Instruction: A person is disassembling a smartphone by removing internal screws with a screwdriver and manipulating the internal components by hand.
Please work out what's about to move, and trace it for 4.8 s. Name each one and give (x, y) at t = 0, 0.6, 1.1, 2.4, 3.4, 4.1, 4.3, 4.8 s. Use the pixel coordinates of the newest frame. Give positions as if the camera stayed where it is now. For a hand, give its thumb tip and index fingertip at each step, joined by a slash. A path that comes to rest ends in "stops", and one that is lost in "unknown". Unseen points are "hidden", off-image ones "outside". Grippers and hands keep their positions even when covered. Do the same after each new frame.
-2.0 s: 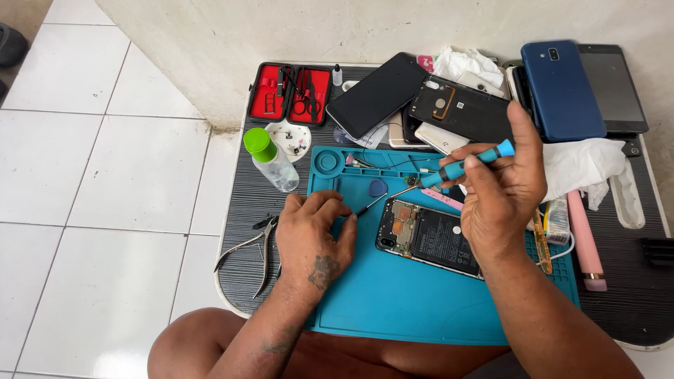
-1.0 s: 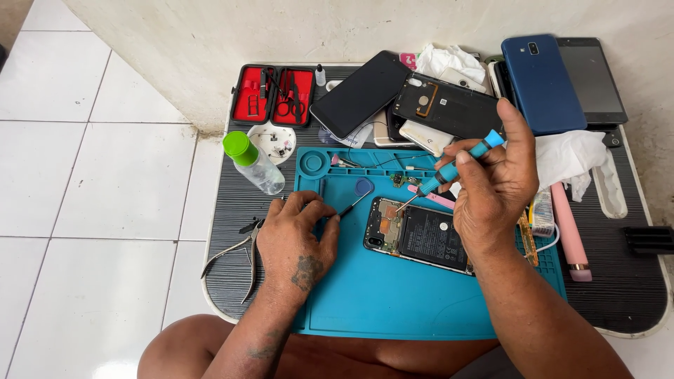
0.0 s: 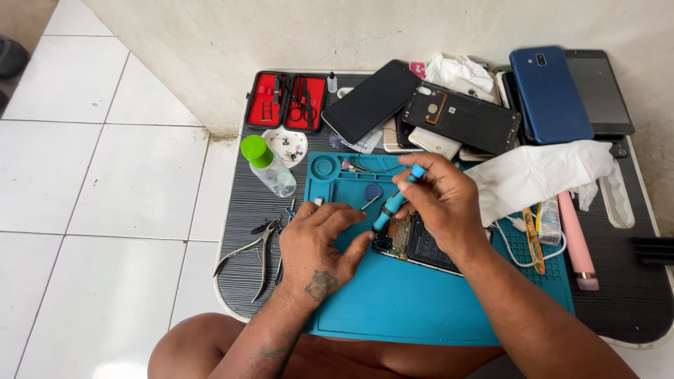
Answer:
teal precision screwdriver: (394, 203) (382, 208) (375, 197) hidden hidden hidden hidden hidden
small green circuit board: hidden hidden hidden (405, 185) (414, 186) (414, 184) (412, 184) (417, 165)
left hand: (376, 231)/(363, 219) (374, 235)/(368, 217) (361, 234)/(370, 218) (388, 196)/(393, 181) (400, 197)/(404, 181) (395, 194)/(402, 184) (397, 191)/(402, 187) (411, 175)/(401, 133)
right hand: (403, 185)/(405, 157) (390, 192)/(384, 164) (408, 181)/(395, 164) (422, 194)/(421, 178) (425, 191)/(425, 181) (425, 190)/(421, 179) (423, 192)/(418, 182) (419, 172)/(418, 172)

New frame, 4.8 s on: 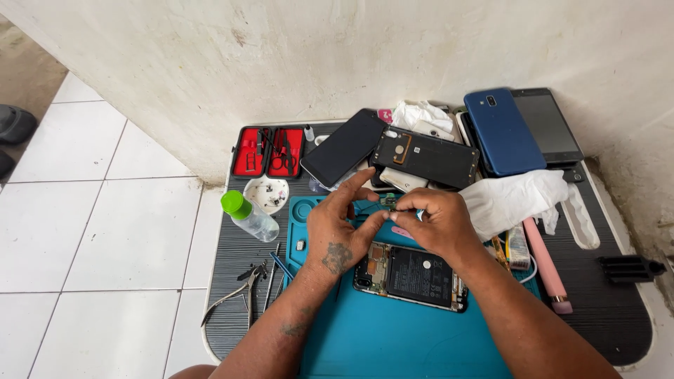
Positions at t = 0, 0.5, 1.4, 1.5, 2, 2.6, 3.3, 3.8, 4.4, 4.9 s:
small green circuit board: (389, 202) (389, 208) (395, 218) (395, 216) (393, 217) (400, 222) (401, 215) (399, 213) (402, 217) (420, 203)
left hand: (383, 212)/(369, 176) (389, 213)/(383, 209) (393, 222)/(391, 213) (391, 220)/(391, 213) (380, 213)/(390, 216) (384, 214)/(399, 217) (387, 223)/(391, 198) (388, 222)/(390, 189) (387, 223)/(390, 189) (423, 269)/(409, 247)
right hand: (392, 209)/(391, 208) (388, 211)/(391, 208) (404, 206)/(393, 198) (402, 206)/(393, 195) (403, 219)/(389, 197) (405, 218)/(399, 194) (413, 214)/(415, 173) (411, 215)/(413, 172) (407, 218)/(399, 185) (425, 201)/(419, 171)

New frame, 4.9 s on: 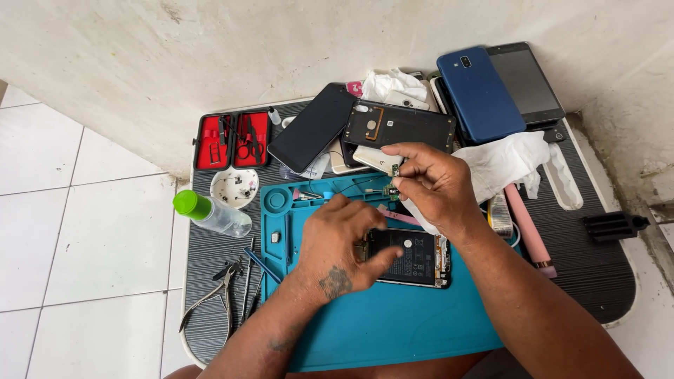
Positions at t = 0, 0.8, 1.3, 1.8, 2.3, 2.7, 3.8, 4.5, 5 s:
opened smartphone with exposed battery: (398, 258) (389, 260) (375, 257) stops
small green circuit board: (393, 182) (403, 183) (398, 192) (413, 238) (420, 254) stops
left hand: (400, 251)/(384, 230) (399, 295)/(406, 234) (387, 289)/(389, 226) (392, 284)/(389, 225) (392, 284)/(390, 225) (393, 283)/(388, 226) (397, 281)/(397, 245) (402, 277)/(399, 243) (403, 277)/(398, 247)
right hand: (399, 179)/(389, 148) (405, 178)/(389, 151) (406, 187)/(384, 163) (420, 236)/(399, 214) (428, 250)/(405, 227) (426, 250)/(404, 227) (428, 252)/(405, 217) stops

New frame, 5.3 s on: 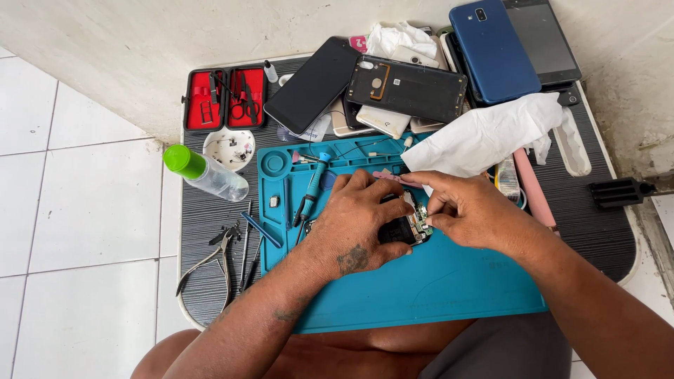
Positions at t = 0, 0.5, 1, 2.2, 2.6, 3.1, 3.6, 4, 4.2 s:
left hand: (407, 246)/(405, 218) (407, 247)/(404, 220) (406, 247)/(401, 223) (403, 251)/(400, 213) (404, 252)/(403, 222) (403, 250)/(403, 216) (407, 259)/(416, 219) stops
right hand: (432, 219)/(407, 175) (433, 221)/(408, 177) (431, 220)/(407, 174) (437, 227)/(428, 218) (431, 226)/(429, 221) (433, 227)/(429, 225) (437, 224)/(429, 223) stops

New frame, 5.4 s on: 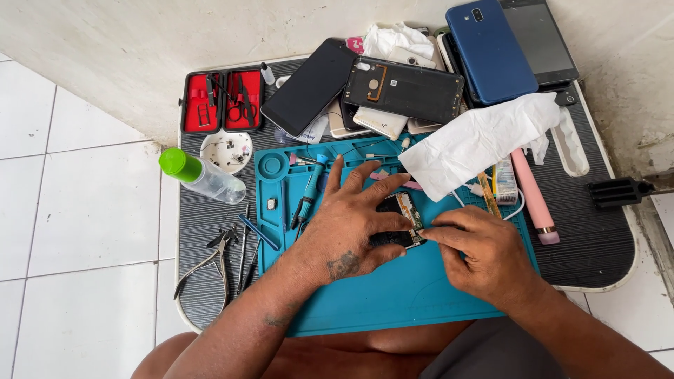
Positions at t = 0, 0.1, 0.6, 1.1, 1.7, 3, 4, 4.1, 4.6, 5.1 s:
teal precision screwdriver: (309, 194) (309, 194) (309, 194) (307, 193) (305, 193) (339, 149) (333, 148) (333, 148) (347, 162) (355, 170)
left hand: (403, 252)/(409, 229) (401, 242)/(408, 226) (388, 214)/(403, 206) (294, 166)/(311, 131) (228, 167)/(263, 115) (343, 161)/(335, 136) (325, 165)/(327, 146) (325, 165)/(327, 147) (337, 175)/(341, 160) (347, 182)/(353, 169)
right hand: (444, 230)/(426, 235) (444, 230)/(424, 236) (447, 228)/(424, 233) (431, 212)/(421, 206) (327, 181)/(308, 184) (357, 139)/(345, 135) (357, 126)/(339, 120) (357, 128)/(341, 122) (372, 151)/(364, 153) (376, 134)/(362, 129)

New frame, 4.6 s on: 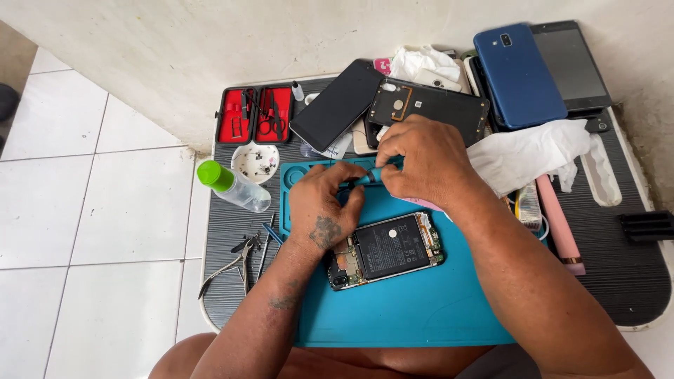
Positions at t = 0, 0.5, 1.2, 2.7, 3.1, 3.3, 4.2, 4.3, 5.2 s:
teal precision screwdriver: (369, 177) (371, 186) (392, 197) stops
left hand: (358, 189)/(363, 175) (367, 196)/(374, 184) (394, 213)/(399, 207) (398, 214)/(411, 212) (416, 246)/(427, 247) (417, 249)/(429, 249) (416, 253)/(432, 251) (415, 253)/(431, 252) (417, 257)/(430, 256)
right hand: (394, 168)/(385, 170) (399, 151)/(385, 146) (426, 179)/(420, 191) (449, 214)/(438, 208) (446, 238)/(438, 231) stops

